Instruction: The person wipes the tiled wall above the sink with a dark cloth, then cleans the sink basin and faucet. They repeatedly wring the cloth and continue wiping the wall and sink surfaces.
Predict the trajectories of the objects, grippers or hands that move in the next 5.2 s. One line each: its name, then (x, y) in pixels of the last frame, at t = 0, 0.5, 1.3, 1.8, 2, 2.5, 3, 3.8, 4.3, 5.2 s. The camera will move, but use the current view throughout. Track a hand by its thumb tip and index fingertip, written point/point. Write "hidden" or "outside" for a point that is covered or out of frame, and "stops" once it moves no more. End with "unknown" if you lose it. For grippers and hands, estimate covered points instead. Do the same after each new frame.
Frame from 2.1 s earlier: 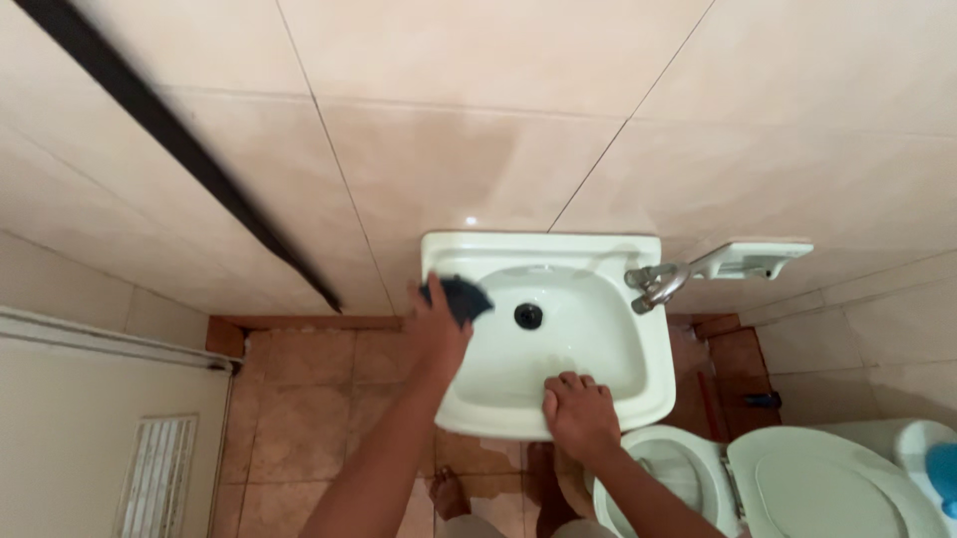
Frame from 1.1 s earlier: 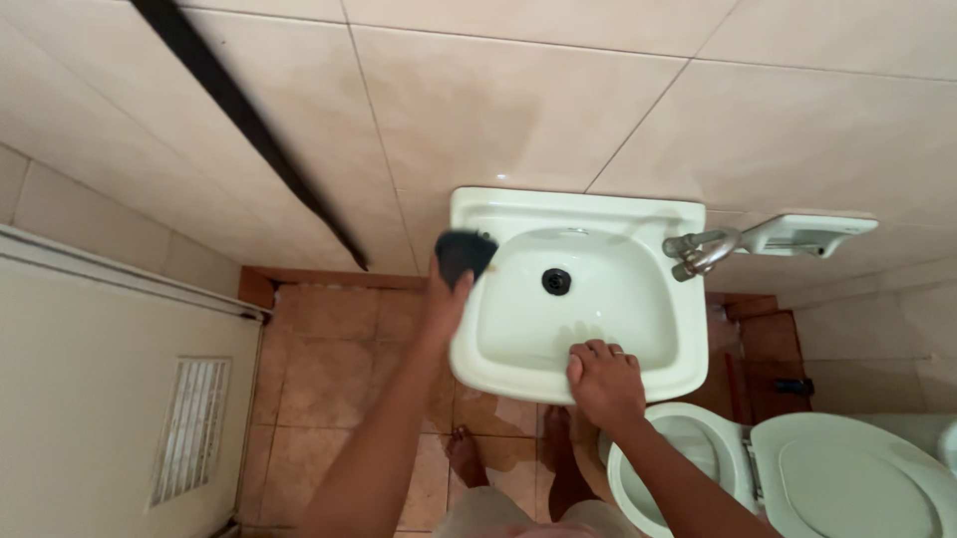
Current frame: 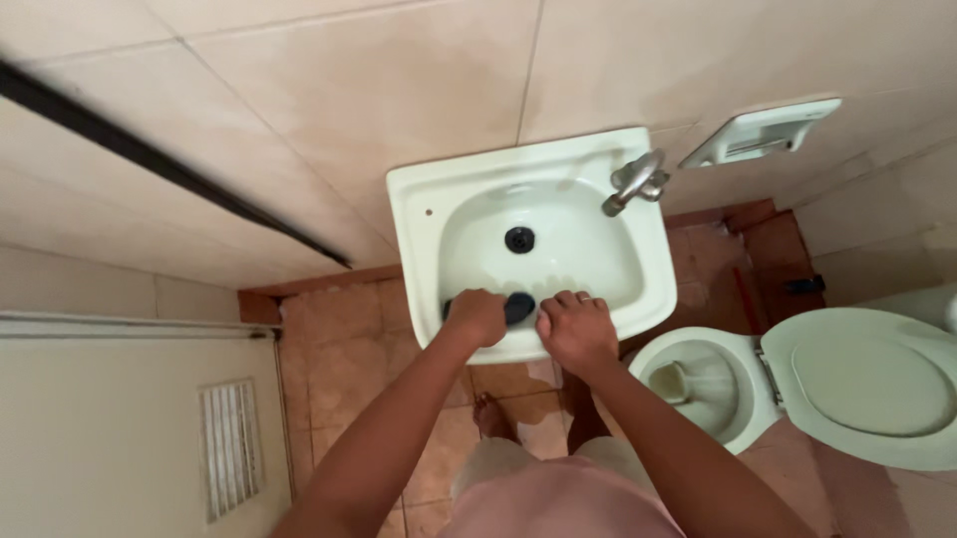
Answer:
dark cleaning cloth: (505, 308) (595, 309) (529, 302) (480, 336) (614, 299) (492, 339) (724, 344) outside outside outside
left hand: (493, 321)/(496, 316) (590, 340)/(599, 295) (457, 320)/(445, 273) (469, 307)/(446, 277) (469, 309)/(447, 280) (464, 308)/(445, 281) (474, 309)/(454, 281) outside outside outside
right hand: (546, 319)/(549, 313) (584, 312)/(587, 282) (540, 310)/(530, 291) (481, 351)/(476, 330) (614, 312)/(615, 296) (512, 365)/(495, 343) (726, 328)/(738, 319) outside outside outside

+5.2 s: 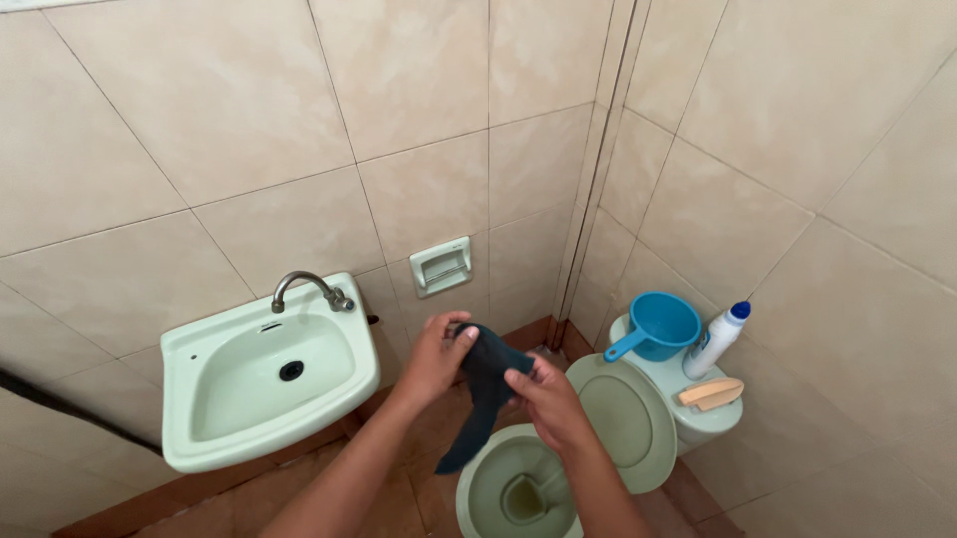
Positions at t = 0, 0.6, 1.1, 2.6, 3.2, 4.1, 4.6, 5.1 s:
dark cleaning cloth: (486, 381) (506, 412) (493, 383) (497, 353) (487, 367) (430, 419) (254, 437) (227, 467)
left hand: (473, 329)/(468, 316) (489, 362)/(502, 368) (459, 346)/(469, 360) (412, 331)/(413, 307) (417, 342)/(411, 339) (419, 415)/(403, 365) (211, 455)/(226, 435) (177, 506)/(200, 479)
right hand: (512, 372)/(506, 364) (501, 386)/(504, 363) (536, 371)/(536, 360) (597, 313)/(603, 281) (555, 345)/(558, 339) (437, 380)/(427, 368) (308, 406)/(300, 393) (221, 451)/(225, 428)

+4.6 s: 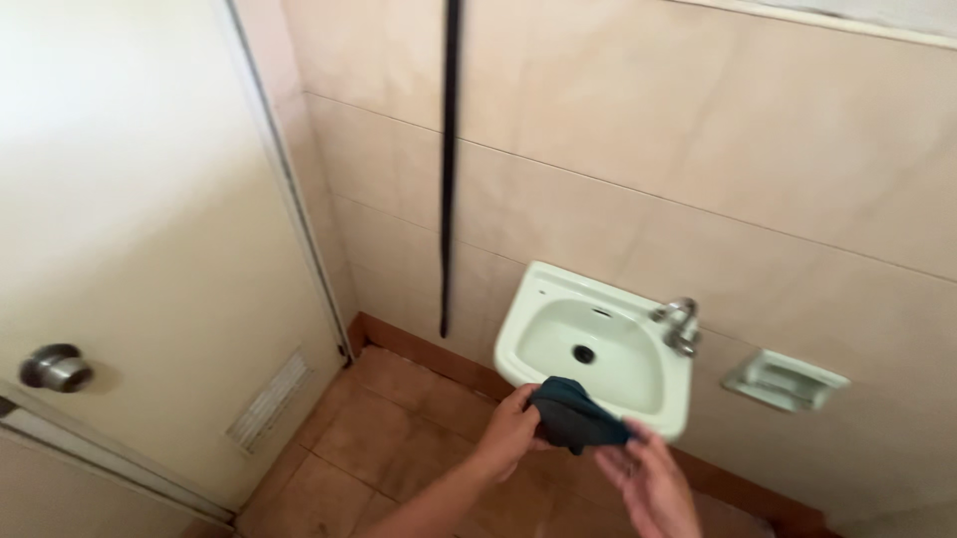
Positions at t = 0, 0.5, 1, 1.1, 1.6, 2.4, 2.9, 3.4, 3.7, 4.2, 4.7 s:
dark cleaning cloth: (573, 417) (543, 420) (488, 388) (485, 387) (511, 396) hidden hidden hidden hidden (512, 440) (505, 419)
left hand: (544, 403)/(554, 394) (510, 420)/(516, 406) (488, 364)/(490, 370) (500, 370)/(491, 374) (531, 390)/(515, 386) (538, 354)/(530, 363) (554, 377)/(531, 371) (555, 363)/(533, 386) (543, 352)/(527, 391) (530, 355)/(518, 398) (504, 342)/(515, 373)
right hand: (633, 439)/(624, 417) (550, 406)/(561, 391) (512, 362)/(505, 350) (521, 362)/(497, 354) (533, 370)/(508, 372) (535, 357)/(511, 360) (539, 350)/(516, 342) (553, 362)/(535, 387) (551, 375)/(529, 379) (551, 395)/(526, 417) (514, 427)/(523, 415)

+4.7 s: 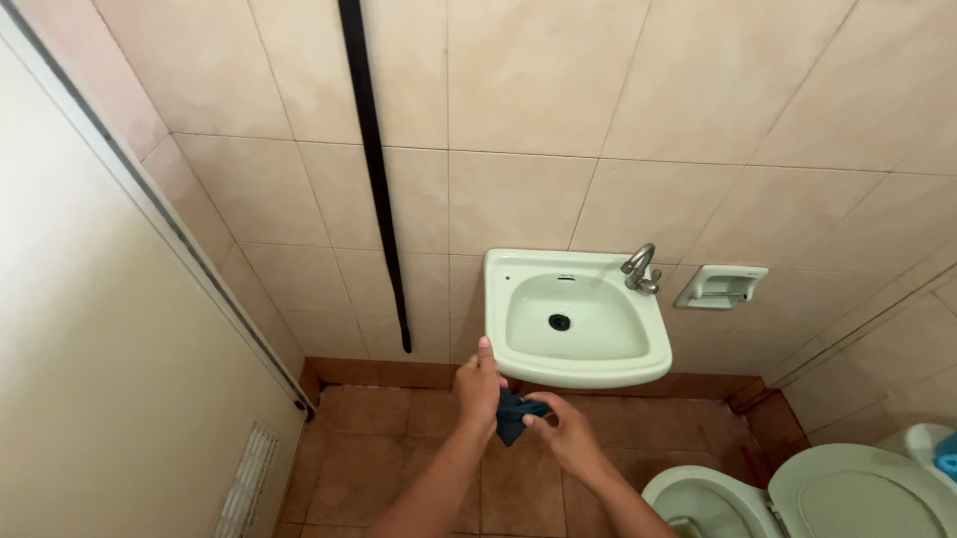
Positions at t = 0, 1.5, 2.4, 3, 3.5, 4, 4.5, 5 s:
dark cleaning cloth: (516, 414) (702, 327) (669, 317) (667, 262) (651, 280) (647, 287) (644, 285) (639, 283)
left hand: (486, 341)/(507, 366) (716, 276)/(711, 275) (621, 270)/(618, 256) stops
right hand: (527, 418)/(529, 401) (703, 318)/(697, 291) (671, 292)/(668, 290) (669, 242)/(664, 233) (639, 251)/(635, 241) (638, 251)/(630, 246) (641, 250)/(632, 246) (647, 241)/(636, 244)

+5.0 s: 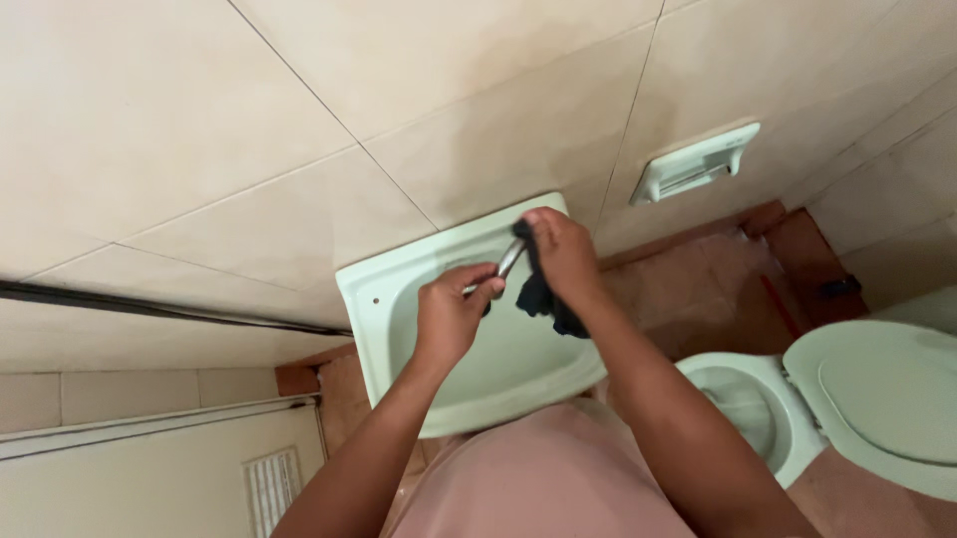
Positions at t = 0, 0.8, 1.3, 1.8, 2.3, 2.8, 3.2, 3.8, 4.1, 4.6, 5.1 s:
dark cleaning cloth: (541, 287) (514, 294) (512, 324) (519, 315) (517, 309) (508, 310) (514, 339) (501, 346) (502, 333) (449, 348) (474, 353)
left hand: (501, 280)/(496, 266) (496, 279)/(493, 264) (489, 289)/(485, 272) (498, 287)/(491, 271) (497, 287)/(489, 271) (489, 282)/(482, 266) (494, 312)/(485, 293) (483, 325)/(486, 312) (469, 296)/(470, 277) (472, 301)/(484, 286) (480, 303)/(486, 291)
right hand: (536, 214)/(526, 218) (512, 232)/(503, 236) (525, 273)/(513, 267) (523, 286)/(509, 271) (521, 285)/(504, 272) (514, 286)/(501, 273) (504, 321)/(495, 299) (518, 332)/(513, 325) (516, 330)/(511, 304) (469, 310)/(469, 296) (508, 302)/(509, 307)

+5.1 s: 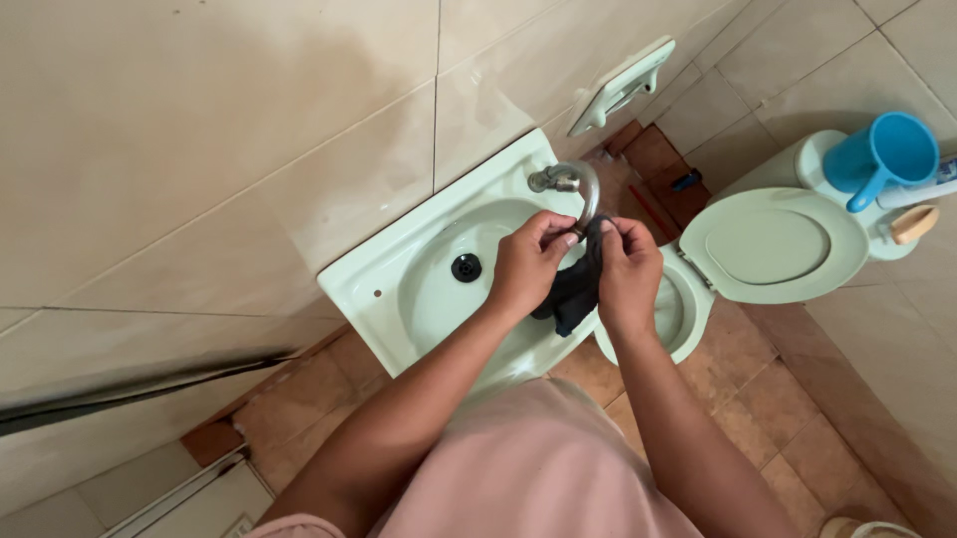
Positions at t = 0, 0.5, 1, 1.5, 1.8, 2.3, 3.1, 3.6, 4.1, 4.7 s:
dark cleaning cloth: (576, 287) (567, 294) (575, 283) (578, 287) (575, 297) (569, 296) (545, 258) (572, 249) (570, 258) (566, 246)
left hand: (573, 237)/(572, 225) (571, 238)/(571, 226) (572, 245)/(568, 227) (571, 241)/(565, 229) (571, 239)/(565, 229) (568, 240)/(563, 230) (548, 219)/(537, 201) (571, 217)/(575, 220) (572, 228)/(572, 233) (578, 231)/(575, 212)
right hand: (605, 227)/(601, 233) (601, 230)/(597, 236) (598, 213)/(595, 217) (593, 227)/(590, 215) (595, 239)/(597, 227) (592, 234)/(590, 218) (605, 239)/(602, 221) (593, 231)/(591, 228) stops

